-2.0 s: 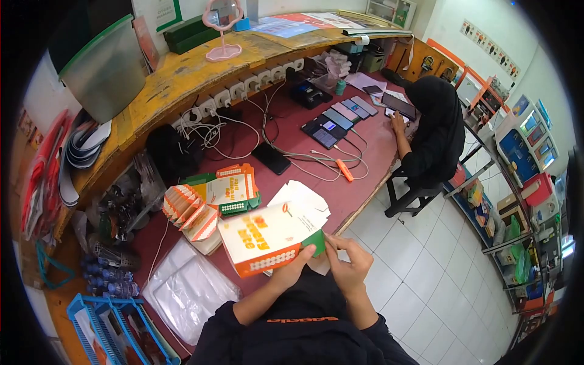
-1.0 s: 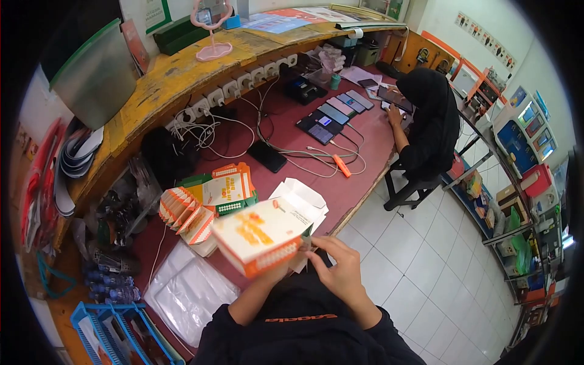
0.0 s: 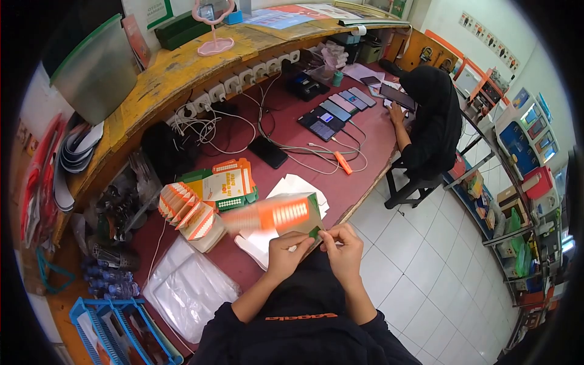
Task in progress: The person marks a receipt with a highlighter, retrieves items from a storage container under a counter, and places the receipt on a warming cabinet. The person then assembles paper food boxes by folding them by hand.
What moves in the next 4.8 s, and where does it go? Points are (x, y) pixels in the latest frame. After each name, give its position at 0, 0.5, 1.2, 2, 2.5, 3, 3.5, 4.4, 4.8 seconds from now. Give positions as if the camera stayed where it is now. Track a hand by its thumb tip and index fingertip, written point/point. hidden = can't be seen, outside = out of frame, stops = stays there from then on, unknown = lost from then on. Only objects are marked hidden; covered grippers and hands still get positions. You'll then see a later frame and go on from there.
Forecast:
orange, green and white paper food box: (276, 217) (275, 223) (306, 233) (260, 284) (220, 254) (187, 220) (180, 217) (196, 225) (196, 225)
orange, green and white paper food box: (287, 192) (287, 192) (287, 192) (287, 192) (287, 192) (287, 192) (287, 192) (247, 185) (216, 216)
left hand: (311, 241)/(311, 239) (314, 246)/(317, 240) (313, 277)/(318, 271) (276, 273)/(282, 274) (235, 260)/(250, 262) (184, 239)/(177, 226) (191, 238)/(173, 235) (268, 223)/(275, 225) (276, 234)/(271, 229)
right hand: (324, 233)/(326, 236) (319, 238)/(324, 242) (321, 224)/(336, 207) (300, 253)/(311, 262) (267, 272)/(258, 249) (207, 213)/(201, 200) (217, 214)/(217, 195) (292, 233)/(288, 223) (287, 233)/(291, 230)

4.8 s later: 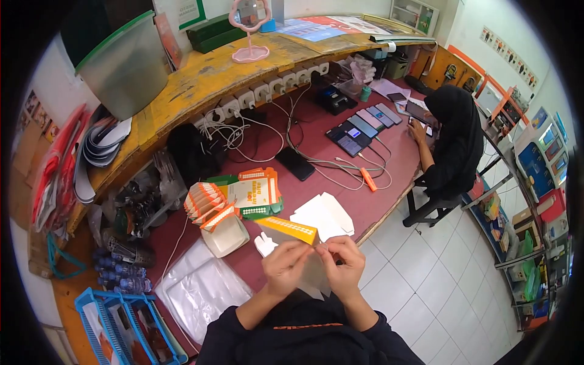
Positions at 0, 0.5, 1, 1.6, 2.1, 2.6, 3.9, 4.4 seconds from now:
orange, green and white paper food box: (294, 243) (289, 243) (300, 233) (300, 240) (309, 241) (292, 248) (281, 236) (321, 237)
left hand: (307, 248)/(303, 243) (307, 259)/(306, 246) (308, 249)/(307, 235) (339, 261)/(330, 248) (328, 255)/(331, 252) (311, 243)/(303, 232) (329, 261)/(330, 252) (302, 243)/(313, 240)
right hand: (319, 249)/(323, 246) (316, 264)/(317, 258) (322, 252)/(326, 238) (347, 237)/(344, 240) (336, 247)/(338, 245) (314, 280)/(314, 262) (339, 257)/(344, 257) (328, 267)/(332, 249)

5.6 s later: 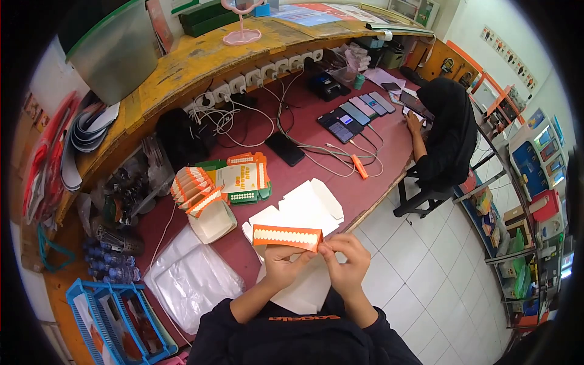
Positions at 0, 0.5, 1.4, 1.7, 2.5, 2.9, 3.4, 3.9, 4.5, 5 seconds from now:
orange, green and white paper food box: (292, 257) (291, 223) (272, 262) (263, 247) (283, 251) (274, 231) (269, 227) (320, 241) (292, 282) (294, 268)
left hand: (312, 254)/(312, 247) (295, 236)/(300, 225) (303, 246)/(297, 235) (298, 243)/(295, 235) (307, 246)/(307, 240) (312, 243)/(316, 236) (304, 236)/(306, 226) (310, 273)/(309, 260) (291, 260)/(274, 260) (284, 267)/(297, 269)
right hand: (319, 248)/(323, 245) (298, 264)/(294, 243) (321, 243)/(322, 243) (316, 249)/(319, 244) (325, 235)/(325, 234) (324, 235)/(326, 236) (305, 255)/(309, 236) (326, 232)/(334, 230) (296, 271)/(313, 264) (300, 227)/(307, 245)

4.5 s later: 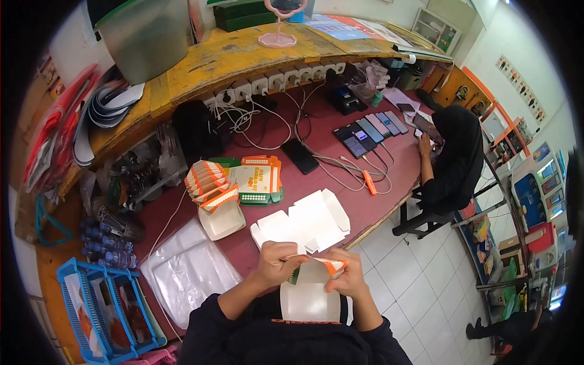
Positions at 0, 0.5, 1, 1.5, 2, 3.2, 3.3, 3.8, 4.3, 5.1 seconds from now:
orange, green and white paper food box: (312, 286) (307, 273) (241, 200) (220, 199) (216, 206) (222, 215) stops
orange, green and white paper food box: (301, 226) (301, 226) (301, 226) (301, 226) (301, 226) (302, 222) (303, 221) (306, 219) (304, 231) (313, 216)
left hand: (312, 265)/(292, 264) (299, 272)/(309, 275) (196, 220)/(197, 211) (197, 222)/(196, 201) (198, 222)/(190, 201) (293, 260)/(292, 241) (307, 255)/(305, 238) (306, 228)/(307, 227) (323, 250)/(323, 240) (295, 221)/(300, 214)
right hand: (315, 275)/(329, 271) (315, 234)/(319, 253) (243, 209)/(247, 204) (231, 198)/(229, 186) (224, 204)/(223, 186) (337, 226)/(339, 221) (328, 229)/(331, 222) (338, 230)/(339, 226) (337, 244)/(339, 242) (326, 244)/(334, 221)

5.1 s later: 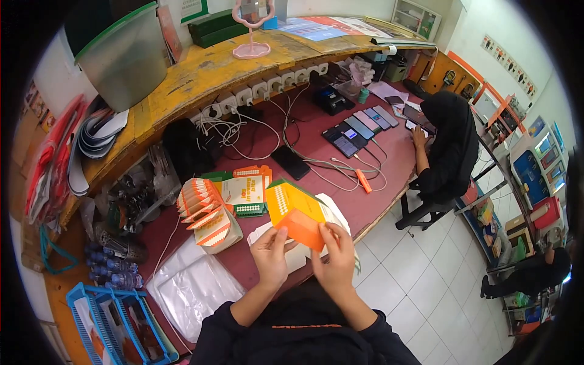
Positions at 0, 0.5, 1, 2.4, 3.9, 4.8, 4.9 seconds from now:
orange, green and white paper food box: (301, 224) (305, 208) (294, 236) (302, 242) (275, 251) (316, 246) (311, 239)
left hand: (282, 231)/(287, 223) (316, 247)/(317, 245) (313, 247)/(316, 245) (321, 260)/(323, 254) (326, 258)/(331, 255) (305, 238)/(316, 231) (317, 248)/(311, 235)
right hand: (315, 250)/(320, 227) (337, 237)/(338, 237) (326, 244)/(327, 240) (328, 256)/(331, 253) (335, 253)/(337, 251) (341, 252)/(340, 246) (335, 252)/(335, 248)

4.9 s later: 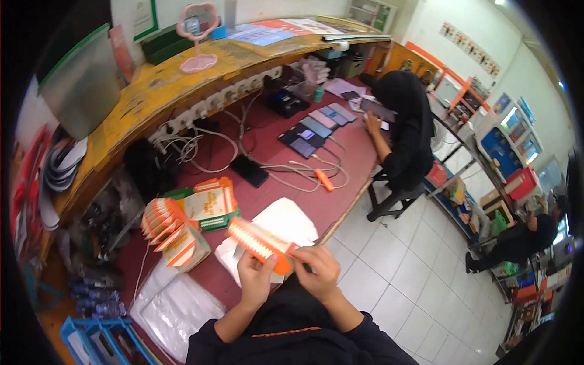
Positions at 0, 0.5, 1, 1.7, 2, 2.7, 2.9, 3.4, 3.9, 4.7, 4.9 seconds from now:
orange, green and white paper food box: (262, 249) (252, 264) (237, 253) (254, 240) (256, 225) (243, 280) (242, 280) (239, 250) (256, 270) (243, 240) (242, 238)
left hand: (275, 255)/(268, 243) (271, 260)/(270, 258) (266, 259)/(266, 251) (244, 244)/(246, 240) (223, 238)/(227, 230) (268, 258)/(262, 244) (268, 260)/(267, 248) (266, 258)/(267, 251) (279, 264)/(273, 253) (280, 257)/(282, 248) (273, 253)/(278, 243)
right hand: (294, 257)/(292, 254) (289, 257)/(294, 256) (274, 269)/(278, 265) (264, 274)/(256, 250) (297, 250)/(297, 243) (287, 256)/(290, 255) (287, 261)/(291, 259) (269, 276)/(267, 252) (289, 253)/(291, 243) (286, 255)/(286, 253) (278, 265)/(276, 249)

